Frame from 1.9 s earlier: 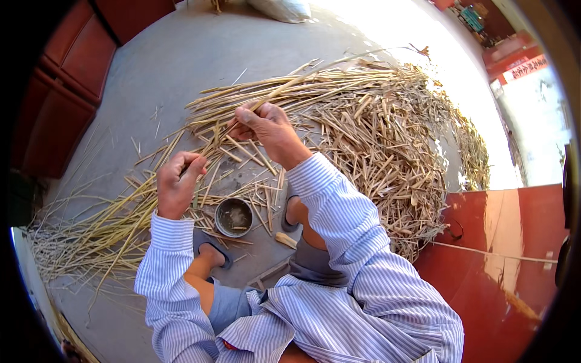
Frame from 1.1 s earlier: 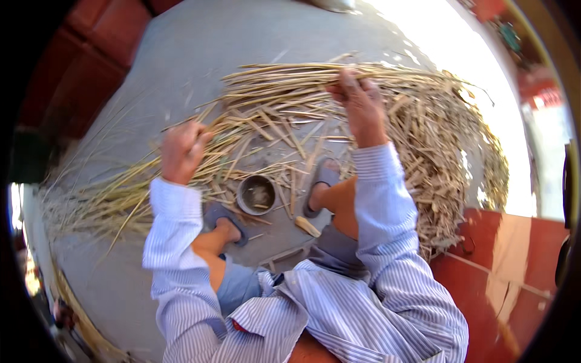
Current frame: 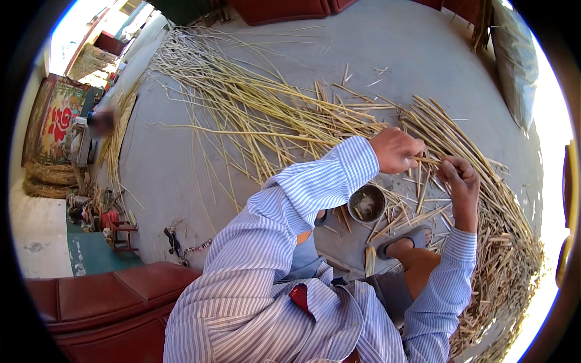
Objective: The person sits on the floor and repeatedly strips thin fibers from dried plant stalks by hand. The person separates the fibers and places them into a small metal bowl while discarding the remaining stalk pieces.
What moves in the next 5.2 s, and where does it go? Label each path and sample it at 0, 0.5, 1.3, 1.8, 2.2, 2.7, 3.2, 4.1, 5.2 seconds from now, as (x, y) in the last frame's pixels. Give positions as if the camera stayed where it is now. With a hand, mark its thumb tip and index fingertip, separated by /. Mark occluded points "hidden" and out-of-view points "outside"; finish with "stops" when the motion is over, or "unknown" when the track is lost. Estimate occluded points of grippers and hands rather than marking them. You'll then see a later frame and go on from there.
thin yellow reed stalk: (359, 147) (370, 133) (344, 145) hidden hidden hidden hidden hidden hidden
long reed stalk with dry leaves: hidden hidden hidden hidden hidden (445, 151) (445, 151) (447, 150) (463, 158)
bunch of dry husk scraps: hidden hidden hidden (433, 181) (423, 164) (473, 230) (467, 289) (482, 260) hidden
left hand: (416, 166)/(414, 155) (403, 160)/(405, 160) (383, 175)/(382, 173) (380, 183)/(382, 174) (383, 188)/(391, 180) (381, 186)/(389, 178) (385, 185)/(394, 177) (381, 178)/(390, 168) (439, 149)/(436, 131)
right hand: (447, 163)/(445, 159) (448, 178)/(446, 181) (484, 183)/(485, 167) (434, 206)/(443, 195) (408, 182)/(412, 165) (461, 237)/(470, 235) (450, 318)/(453, 320) (476, 192)/(477, 191) (478, 157)/(472, 153)

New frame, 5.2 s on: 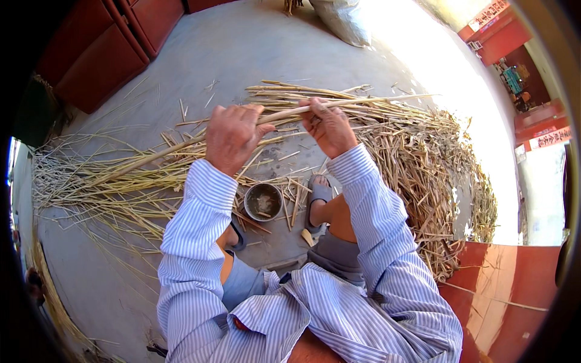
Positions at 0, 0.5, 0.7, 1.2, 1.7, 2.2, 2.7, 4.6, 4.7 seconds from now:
long reed stalk with dry leaves: (268, 118) (280, 105) (284, 104) (300, 100) (311, 106) (311, 94) (339, 91) (265, 112) (263, 112)
long dry sheath strip: hidden (268, 96) (265, 72) hidden hidden hidden hidden hidden hidden
long dry sheath strip: hidden hidden hidden hidden (247, 75) (299, 145) hidden hidden hidden
left hand: (270, 122)/(259, 110) (253, 115)/(245, 104) (246, 91)/(233, 88) (229, 110)/(221, 110) (238, 93)/(232, 100) (229, 122)/(225, 120) (254, 109)/(249, 105) (235, 138)/(230, 136) (233, 137)/(228, 136)
right hand: (316, 100)/(309, 101) (337, 88)/(331, 92) (323, 92)/(317, 98) (360, 92)/(353, 94) (337, 95)/(330, 95) (354, 88)/(348, 87) (345, 86)/(338, 86) (296, 90)/(292, 95) (294, 91)/(291, 95)

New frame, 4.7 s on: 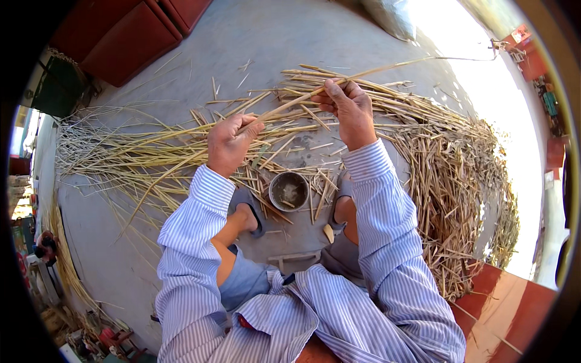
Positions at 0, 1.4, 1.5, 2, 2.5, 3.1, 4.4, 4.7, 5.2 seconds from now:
long reed stalk with dry leaves: (290, 104) (278, 115) (280, 111) (292, 100) (300, 107) (299, 107) (313, 122) (309, 124) (275, 116)
short dry sheath strip: hidden (203, 92) (223, 100) hidden hidden hidden hidden hidden hidden
left hand: (259, 125)/(254, 124) (205, 105)/(196, 104) (234, 107)/(220, 100) (254, 126)/(247, 119) (283, 123)/(278, 118) (292, 116)/(282, 109) (274, 138)/(262, 132) (274, 135)/(262, 130) (272, 120)/(258, 118)
right hand: (330, 81)/(326, 85) (306, 92)/(300, 90) (300, 93)/(295, 91) (332, 80)/(326, 83) (329, 84)/(326, 89) (317, 92)/(313, 93) (380, 95)/(374, 107) (380, 105)/(377, 120) (424, 121)/(417, 119)

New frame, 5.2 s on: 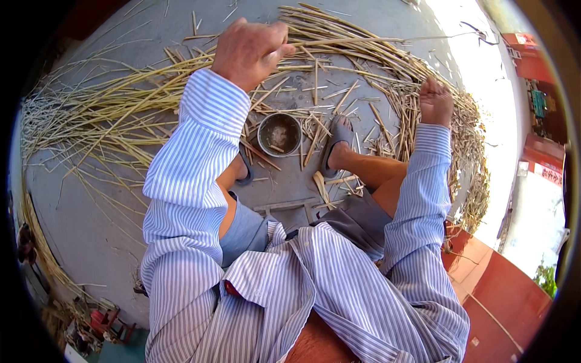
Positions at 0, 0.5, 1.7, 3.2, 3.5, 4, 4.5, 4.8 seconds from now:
long reed stalk with dry leaves: (295, 44) (248, 56) (312, 23) (356, 24) (352, 22) (362, 33) (345, 35) (356, 34)
left hand: (289, 49)/(272, 45) (292, 56)/(280, 54) (249, 40)/(238, 38) (306, 30)/(291, 29) (297, 27)/(282, 24) (342, 34)/(332, 30) (317, 36)/(304, 35) (324, 37)/(309, 33)
right hand: (437, 83)/(431, 79) (280, 138)/(281, 130) (421, 29)/(411, 29) (428, 33)/(418, 30) (445, 45)/(436, 45) (421, 34)/(411, 34) (457, 58)/(450, 53) (415, 32)/(404, 34)

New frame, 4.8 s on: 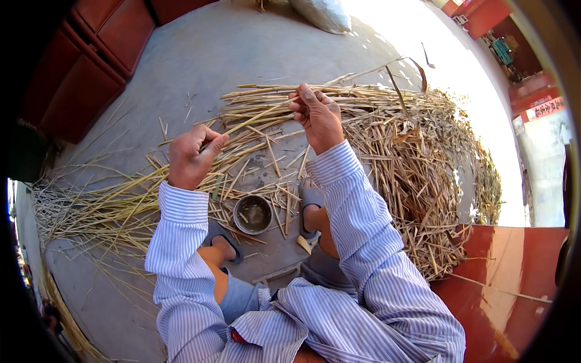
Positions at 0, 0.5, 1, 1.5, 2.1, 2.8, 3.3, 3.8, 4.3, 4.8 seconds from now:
long reed stalk with dry leaves: (250, 122) (229, 139) (239, 130) (230, 124) (235, 134) (219, 140) (164, 186) (90, 183) (127, 216) hidden
left hand: (224, 139)/(214, 140) (194, 159)/(187, 163) (198, 158)/(190, 159) (178, 154)/(169, 159) (175, 165)/(164, 171) (186, 164)/(177, 166) (195, 164)/(189, 162) (112, 166)/(111, 166) (158, 185)/(159, 181) (174, 182)/(169, 171)
right hand: (304, 85)/(298, 91) (366, 81)/(357, 84) (330, 82)/(326, 88) (347, 81)/(340, 75) (348, 98)/(347, 94) (406, 111)/(400, 113) (368, 92)/(362, 91) (374, 121)/(373, 123) (240, 132)/(239, 134) (190, 158)/(186, 164)

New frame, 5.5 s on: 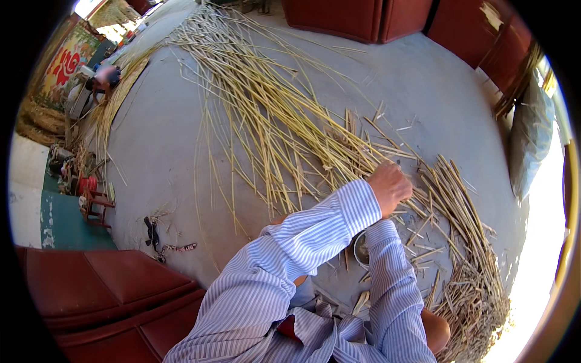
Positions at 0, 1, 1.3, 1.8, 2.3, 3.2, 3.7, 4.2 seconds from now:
thick dried reed stalk: hidden (428, 225) (444, 224) (464, 231) (472, 227) (472, 231) (472, 238) (474, 236)
left hand: (394, 195)/(392, 194) (400, 227)/(407, 213) (401, 225)/(410, 211) (449, 223)/(455, 212) (456, 207)/(459, 198) (472, 236)/(470, 225) (479, 246)/(480, 234) (469, 235)/(466, 225)
right hand: (361, 181)/(354, 183) (431, 228)/(430, 229) (454, 226)/(450, 224) (465, 217)/(459, 221) (494, 263)/(491, 262) (495, 254)/(492, 249) (485, 246)/(480, 244) (500, 261)/(498, 257)

